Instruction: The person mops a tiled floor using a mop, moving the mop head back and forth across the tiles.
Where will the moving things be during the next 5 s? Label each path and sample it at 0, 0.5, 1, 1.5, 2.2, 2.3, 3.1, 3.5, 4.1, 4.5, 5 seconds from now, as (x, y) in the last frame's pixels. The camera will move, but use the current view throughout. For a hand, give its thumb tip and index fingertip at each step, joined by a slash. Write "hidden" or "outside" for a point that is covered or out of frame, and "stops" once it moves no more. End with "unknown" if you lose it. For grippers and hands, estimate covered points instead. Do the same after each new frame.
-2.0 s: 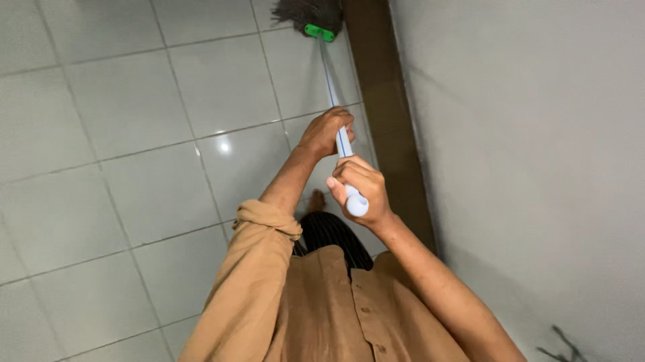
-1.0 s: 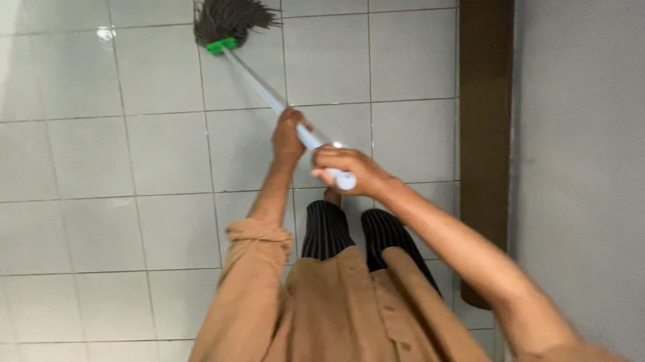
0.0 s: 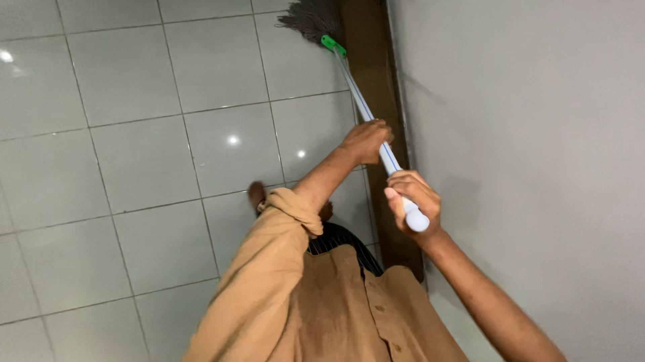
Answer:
string mop with white handle and green clamp: (364, 109) (368, 80) (351, 71) (332, 114) (305, 97) (308, 94) (305, 68) (306, 90) (324, 83) (308, 64) (256, 68)
left hand: (381, 150)/(383, 147) (379, 125)/(376, 125) (353, 117)/(352, 116) (347, 149)/(341, 147) (326, 140)/(321, 144) (329, 135)/(326, 135) (313, 118)/(320, 104) (324, 134)/(325, 129) (352, 132)/(346, 129) (328, 109)/(323, 110) (281, 107)/(277, 108)
right hand: (391, 185)/(393, 190) (374, 165)/(386, 170) (338, 159)/(353, 164) (329, 209)/(340, 208) (319, 191)/(333, 192) (318, 189)/(331, 188) (307, 148)/(318, 146) (312, 171)/(323, 165) (343, 152)/(352, 153) (309, 139)/(319, 142) (269, 144)/(278, 144)

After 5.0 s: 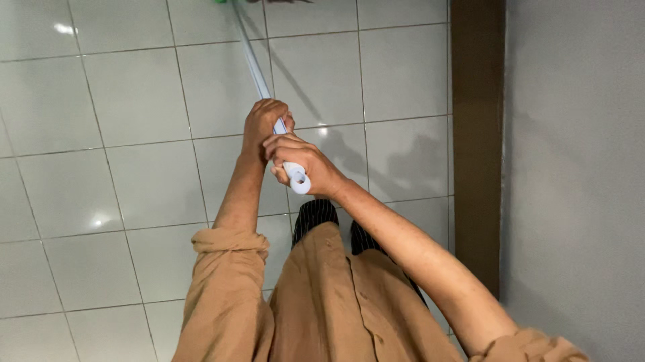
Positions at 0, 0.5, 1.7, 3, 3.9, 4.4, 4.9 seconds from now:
string mop with white handle and green clamp: (260, 84) (298, 100) (316, 83) (292, 121) (375, 76) (390, 48) (361, 108)
left hand: (288, 120)/(283, 122) (330, 131)/(334, 118) (326, 127)/(324, 126) (331, 143)/(330, 139) (383, 113)/(398, 97) (387, 105)/(400, 80) (375, 144)/(380, 135)
right hand: (275, 172)/(284, 171) (338, 189)/(343, 188) (303, 174)/(316, 176) (336, 198)/(342, 200) (393, 156)/(395, 161) (387, 104)/(393, 106) (384, 178)/(387, 182)

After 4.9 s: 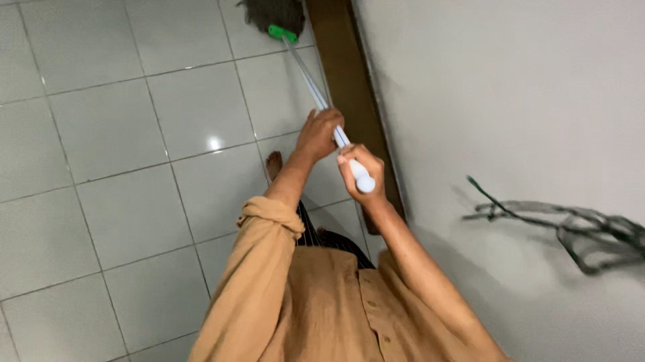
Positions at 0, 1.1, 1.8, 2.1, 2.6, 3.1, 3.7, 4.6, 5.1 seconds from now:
string mop with white handle and green clamp: (319, 100) (306, 69) (307, 74) (314, 82) (327, 108) (321, 67) (313, 70) (309, 88) (284, 60)
left hand: (338, 137)/(341, 127) (310, 112)/(322, 96) (314, 126)/(320, 103) (327, 122)/(332, 107) (352, 142)/(345, 142) (329, 114)/(337, 102) (313, 119)/(325, 97) (335, 131)/(327, 131) (303, 98)/(298, 97)
right hand: (341, 156)/(345, 159) (306, 146)/(314, 147) (300, 138)/(310, 141) (317, 150)/(326, 153) (341, 178)/(352, 180) (321, 144)/(333, 144) (301, 142)/(316, 136) (321, 149)/(333, 153) (282, 125)/(296, 127)

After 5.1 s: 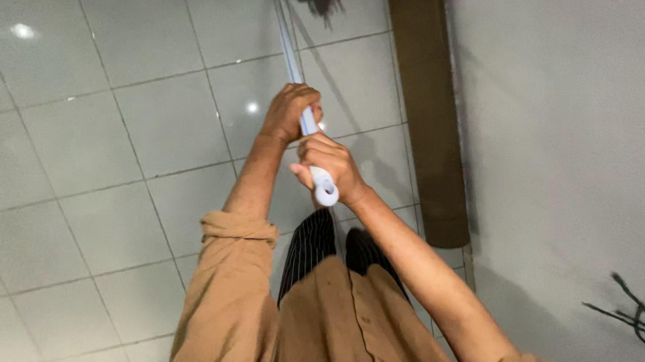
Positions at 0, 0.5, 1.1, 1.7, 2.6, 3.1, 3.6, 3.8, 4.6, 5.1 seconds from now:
string mop with white handle and green clamp: (293, 70) (222, 95) (323, 99) (326, 109) (280, 105) (362, 108) (340, 96) (329, 83) (327, 70) (330, 131)
left hand: (317, 111)/(311, 111) (266, 118)/(260, 121) (359, 125)/(355, 125) (351, 145)/(347, 140) (325, 131)/(322, 131) (387, 144)/(389, 142) (356, 135)/(357, 135) (332, 124)/(350, 114) (330, 127)/(343, 110) (353, 161)/(346, 160)
right hand: (292, 164)/(309, 167) (262, 175)/(276, 173) (356, 184)/(364, 188) (325, 194)/(341, 196) (331, 190)/(343, 190) (394, 208)/(401, 215) (347, 198)/(360, 201) (331, 185)/(343, 185) (320, 165)/(335, 165) (336, 219)/(349, 225)

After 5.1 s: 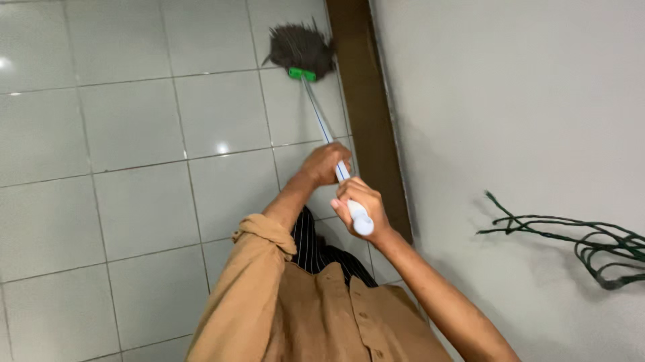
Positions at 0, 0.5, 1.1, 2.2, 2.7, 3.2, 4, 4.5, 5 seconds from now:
string mop with white handle and green clamp: (328, 135) (325, 107) (311, 79) (306, 106) (314, 89) (316, 98) (310, 109) (274, 75) (292, 109)
left hand: (346, 167)/(340, 166) (348, 153)/(344, 151) (314, 126)/(326, 104) (329, 144)/(323, 145) (320, 129)/(327, 109) (322, 141)/(330, 129) (331, 150)/(327, 150) (290, 119)/(287, 111) (333, 136)/(329, 136)
right hand: (332, 199)/(343, 204) (345, 179)/(353, 185) (314, 144)/(316, 123) (323, 172)/(331, 178) (316, 145)/(317, 143) (312, 164)/(326, 162) (325, 173)/(334, 177) (276, 150)/(291, 148) (337, 172)/(346, 175)

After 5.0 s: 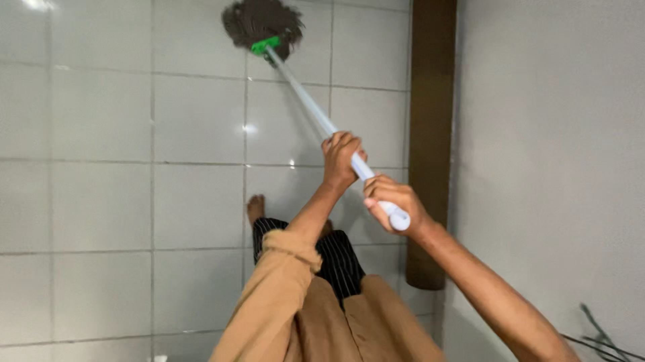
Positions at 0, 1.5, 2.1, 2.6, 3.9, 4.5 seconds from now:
string mop with white handle and green clamp: (324, 121) (245, 135) (322, 123) (364, 129) (323, 108) (317, 149)
left hand: (362, 152)/(358, 151) (268, 161)/(262, 163) (343, 153)/(344, 151) (368, 168)/(367, 168) (320, 150)/(326, 142) (340, 177)/(331, 178)
right hand: (367, 202)/(377, 207) (256, 215)/(271, 214) (346, 196)/(352, 202) (350, 207)/(363, 214) (310, 184)/(320, 174) (331, 231)/(339, 230)

